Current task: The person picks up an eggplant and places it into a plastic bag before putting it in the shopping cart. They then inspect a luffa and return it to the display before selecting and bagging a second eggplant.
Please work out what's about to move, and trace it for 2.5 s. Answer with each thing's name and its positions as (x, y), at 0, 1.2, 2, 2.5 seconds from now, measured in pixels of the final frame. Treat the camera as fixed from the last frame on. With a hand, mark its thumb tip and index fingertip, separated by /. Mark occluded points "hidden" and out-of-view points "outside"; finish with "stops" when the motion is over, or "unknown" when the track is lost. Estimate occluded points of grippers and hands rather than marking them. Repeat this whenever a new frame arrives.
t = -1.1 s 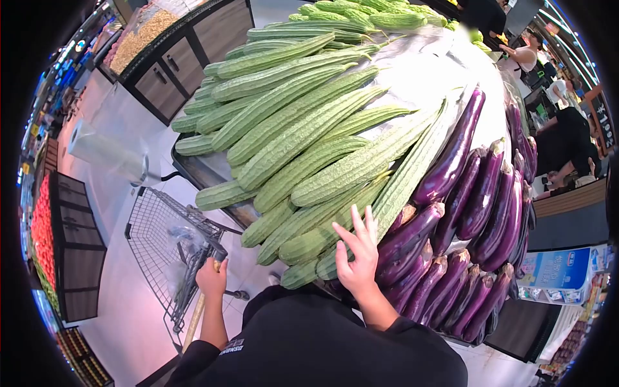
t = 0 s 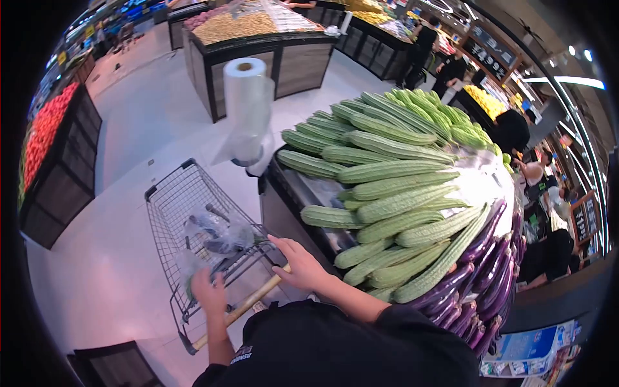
wire shopping cart: (205, 242) (178, 218) (168, 193) (163, 179)
left hand: (219, 276)/(207, 269) (150, 284)/(154, 288) (130, 248)/(133, 255) (125, 217)/(127, 224)
right hand: (277, 269)/(272, 238) (233, 242)/(238, 232) (206, 236)/(211, 231) (190, 226)/(191, 222)

